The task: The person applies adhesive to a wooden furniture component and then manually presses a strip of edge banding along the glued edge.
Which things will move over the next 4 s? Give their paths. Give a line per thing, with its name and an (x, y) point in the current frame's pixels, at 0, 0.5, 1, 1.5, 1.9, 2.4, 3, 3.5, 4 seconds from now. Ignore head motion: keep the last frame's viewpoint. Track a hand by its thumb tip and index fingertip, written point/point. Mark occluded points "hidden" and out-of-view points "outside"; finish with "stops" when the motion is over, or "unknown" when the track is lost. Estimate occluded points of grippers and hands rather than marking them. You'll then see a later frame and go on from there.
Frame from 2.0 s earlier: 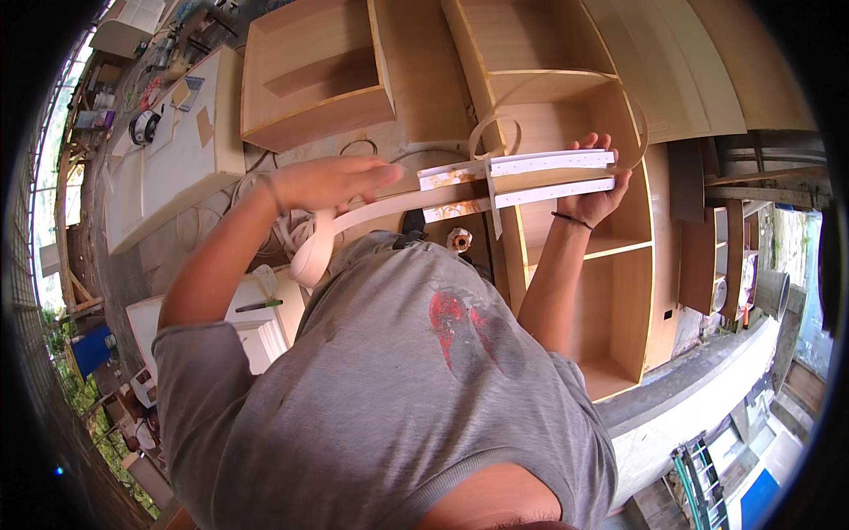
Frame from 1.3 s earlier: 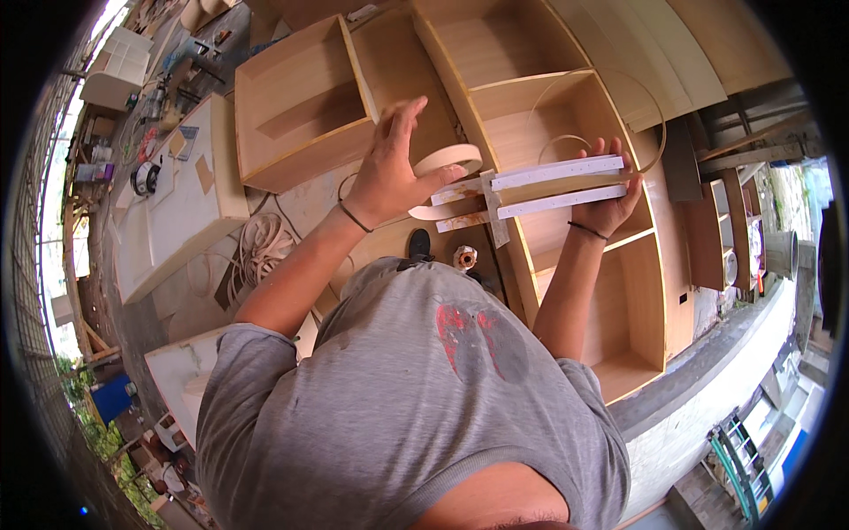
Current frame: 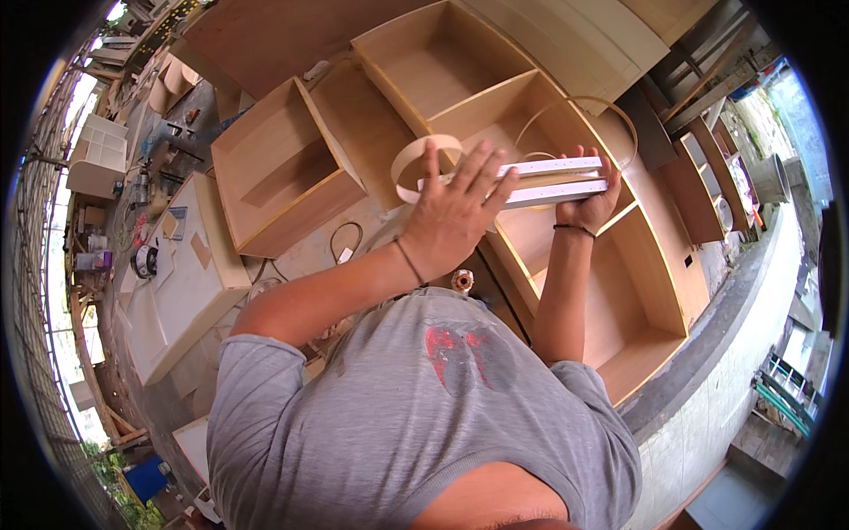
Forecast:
white wooden glue-spreading jig: (527, 183) (535, 167) (555, 143) (486, 159) (493, 207) (493, 226) (473, 210) (461, 215) (430, 223)
long beige edge banding strip: (533, 182) (481, 137) (451, 36) (587, 159) (499, 211) (497, 221) (481, 199) (466, 206) (463, 221)
left hand: (490, 223)/(518, 173) (494, 197)/(530, 186) (503, 102)/(557, 128) (452, 164)/(461, 160) (450, 196)/(489, 227) (471, 210)/(485, 235) (451, 197)/(448, 228) (437, 224)/(431, 231) (405, 249)/(403, 234)
right hand: (618, 174)/(604, 160) (618, 188)/(601, 177) (626, 177)/(604, 160) (582, 170)/(553, 174) (560, 194)/(526, 176) (543, 178)/(519, 186) (562, 151)/(540, 138) (580, 148)/(562, 137) (601, 153)/(580, 143)

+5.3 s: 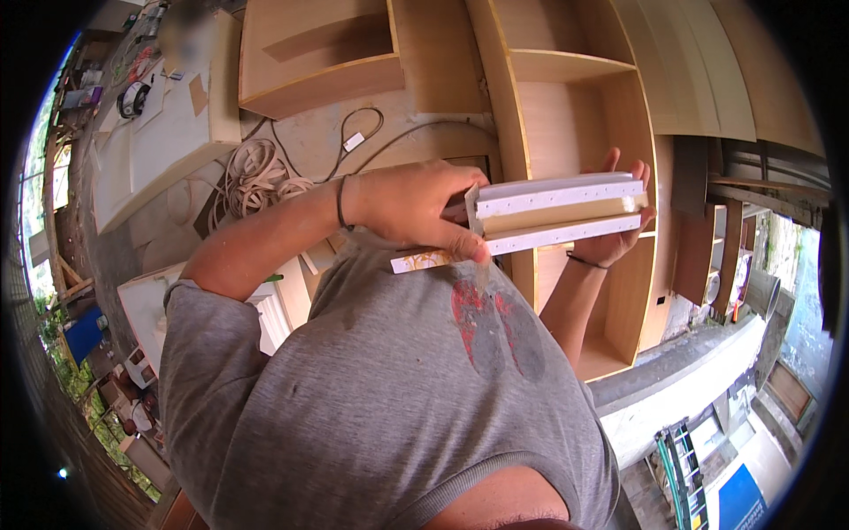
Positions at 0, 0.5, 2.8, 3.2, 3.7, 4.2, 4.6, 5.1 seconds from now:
white wooden glue-spreading jig: (524, 219) (503, 207) (529, 202) (539, 194) (553, 174) (531, 180) (570, 177) (534, 210)
long beige edge banding strip: (531, 219) (526, 199) (544, 187) (555, 176) (561, 167) (544, 166) (574, 175) (546, 200)
left hand: (481, 260)/(482, 203) (477, 221)/(470, 198) (495, 234)/(492, 183) (510, 210)/(505, 184) (519, 187)/(517, 167) (505, 188)/(500, 165) (570, 181)/(536, 175) (489, 244)/(495, 194)
right hand: (660, 219)/(644, 169) (711, 217)/(698, 191) (706, 197)/(692, 160) (735, 208)/(730, 186) (695, 206)/(684, 162) (717, 187)/(696, 143) (681, 187)/(677, 152) (749, 224)/(745, 194)

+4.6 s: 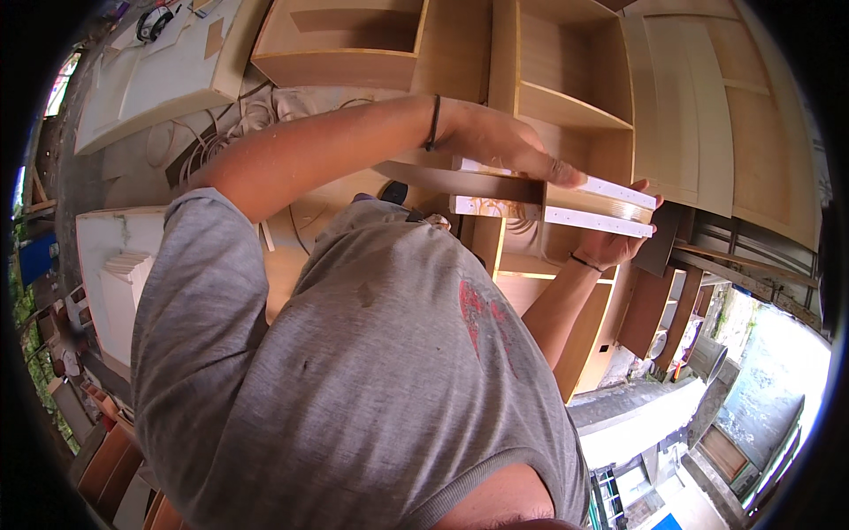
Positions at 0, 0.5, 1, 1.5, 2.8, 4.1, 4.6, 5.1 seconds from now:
white wooden glue-spreading jig: (560, 200) (528, 216) (553, 221) (539, 231) (510, 205) (542, 194) (556, 193) (562, 182)
long beige edge banding strip: (564, 199) (529, 218) (559, 221) (540, 236) (515, 207) (551, 190) (560, 183) (564, 175)
left hand: (570, 195)/(532, 189) (485, 235)/(493, 196) (520, 237)/(523, 204) (476, 262)/(506, 201) (465, 216)/(477, 182) (512, 206)/(513, 180) (534, 177)/(521, 185) (544, 173)/(526, 176)
right hand: (655, 233)/(658, 202) (710, 282)/(711, 255) (667, 263)/(676, 233) (680, 270)/(677, 227) (611, 230)/(605, 200) (689, 259)/(685, 218) (686, 246)/(687, 217) (678, 230)/(672, 183)

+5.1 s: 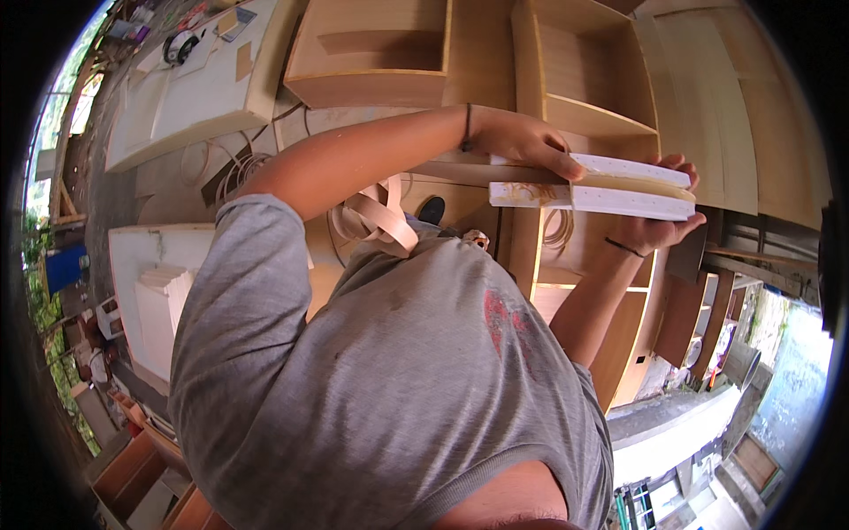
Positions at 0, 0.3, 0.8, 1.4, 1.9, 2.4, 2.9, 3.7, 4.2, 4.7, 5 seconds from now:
white wooden glue-spreading jig: (596, 187) (594, 191) (632, 217) (654, 199) (683, 209) (673, 244) (653, 233) (638, 244) (643, 263) (558, 216) (507, 183)
long beige edge banding strip: (597, 180) (601, 189) (600, 204) (569, 132) (563, 111) (593, 220) (620, 233) (640, 244) (647, 264) (566, 211) (514, 178)
left hand: (579, 178)/(562, 183) (586, 178)/(567, 182) (463, 160)/(436, 148) (408, 234)/(390, 217) (387, 139)/(377, 140) (393, 170)/(394, 140) (581, 179)/(574, 196) (632, 262)/(616, 244) (610, 295)/(614, 259) (543, 219)/(532, 223) (490, 184)/(484, 187)
right hand: (706, 224)/(696, 179) (697, 220)/(681, 180) (704, 253)/(701, 225) (719, 252)/(716, 230) (731, 259)/(729, 233) (737, 273)/(735, 248) (735, 252)/(729, 220) (713, 244)/(713, 217) (716, 271)/(719, 236) (585, 256)/(561, 237) (465, 283)/(476, 284)

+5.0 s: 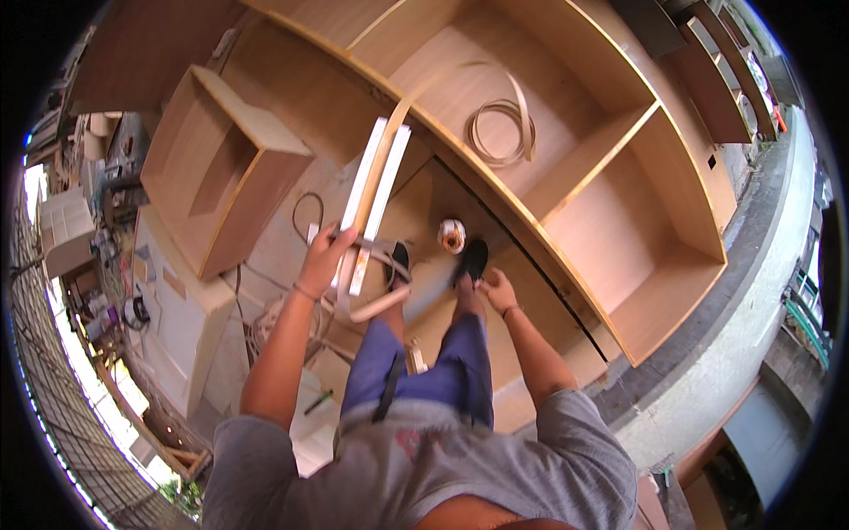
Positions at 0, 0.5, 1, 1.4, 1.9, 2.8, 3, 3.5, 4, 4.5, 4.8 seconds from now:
white wooden glue-spreading jig: (373, 199) (374, 215) (375, 240) (356, 279) (351, 287) (368, 303) (369, 306) (366, 320) (361, 326) (362, 329) (393, 310)
long beige edge banding strip: (374, 185) (377, 200) (379, 220) (358, 261) (354, 279) (377, 298) (378, 300) (372, 312) (367, 319) (368, 321) (401, 302)
glue-crusted adhesive bottle: (451, 236) (450, 231) (458, 290) outside outside (350, 525) (352, 527) outside outside (343, 529) (336, 526)
left hand: (353, 229)/(360, 228) (348, 242)/(355, 235) (354, 270)/(363, 262) (338, 293)/(388, 302) (313, 298)/(369, 293) (323, 323)/(388, 297) (320, 318)/(389, 304) (312, 324)/(384, 313) (306, 332)/(384, 318) (304, 334)/(386, 317) (325, 306)/(416, 291)
right hand: (475, 283)/(491, 267) (442, 250)/(462, 222) (458, 307)/(487, 265) (482, 520)/(567, 397) (403, 495)/(430, 414) (405, 489)/(456, 413) (404, 490)/(458, 415) (393, 490)/(441, 421) (396, 491)/(450, 424) (392, 489)/(439, 423) (389, 488)/(434, 422)

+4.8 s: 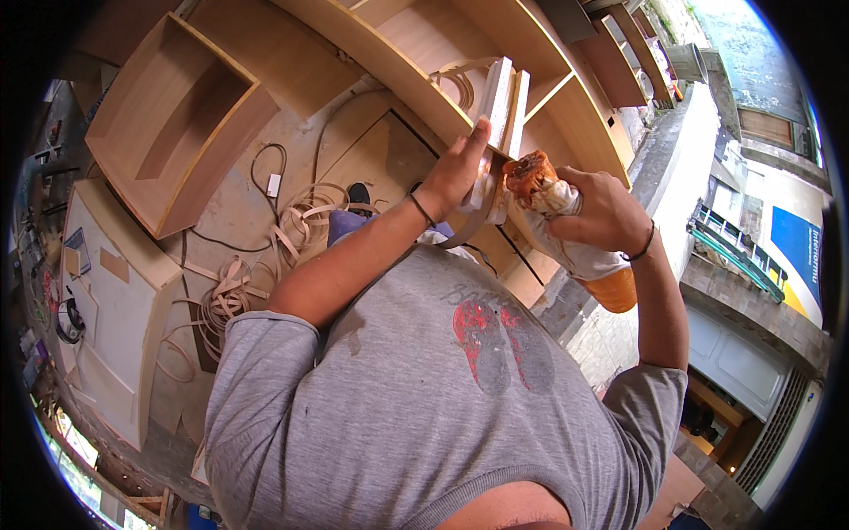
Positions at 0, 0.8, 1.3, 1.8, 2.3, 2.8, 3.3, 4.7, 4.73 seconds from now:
white wooden glue-spreading jig: (497, 140) (488, 140) (486, 133) (481, 135) (483, 135) (476, 132) (471, 134) (466, 120) (466, 119)
long beige edge banding strip: (505, 132) (494, 131) (492, 120) (488, 123) (489, 124) (483, 122) (477, 123) (471, 110) (471, 110)
glue-crusted adhesive bottle: (569, 232) (561, 220) (552, 225) (551, 218) (548, 216) (550, 215) (565, 204) (634, 242) (640, 255)
left hand: (476, 123)/(488, 145) (468, 118)/(497, 138) (466, 117)/(491, 135) (476, 129)/(490, 144) (477, 127)/(491, 146) (470, 123)/(484, 140) (470, 123)/(480, 146) (466, 118)/(460, 133) (465, 116)/(457, 131)
right hand: (558, 225)/(557, 180) (557, 226)/(553, 178) (552, 241)/(545, 178) (549, 237)/(550, 181) (544, 235)/(549, 179) (545, 234)/(550, 176) (558, 223)/(571, 173) (638, 269)/(666, 226) (646, 278)/(676, 234)

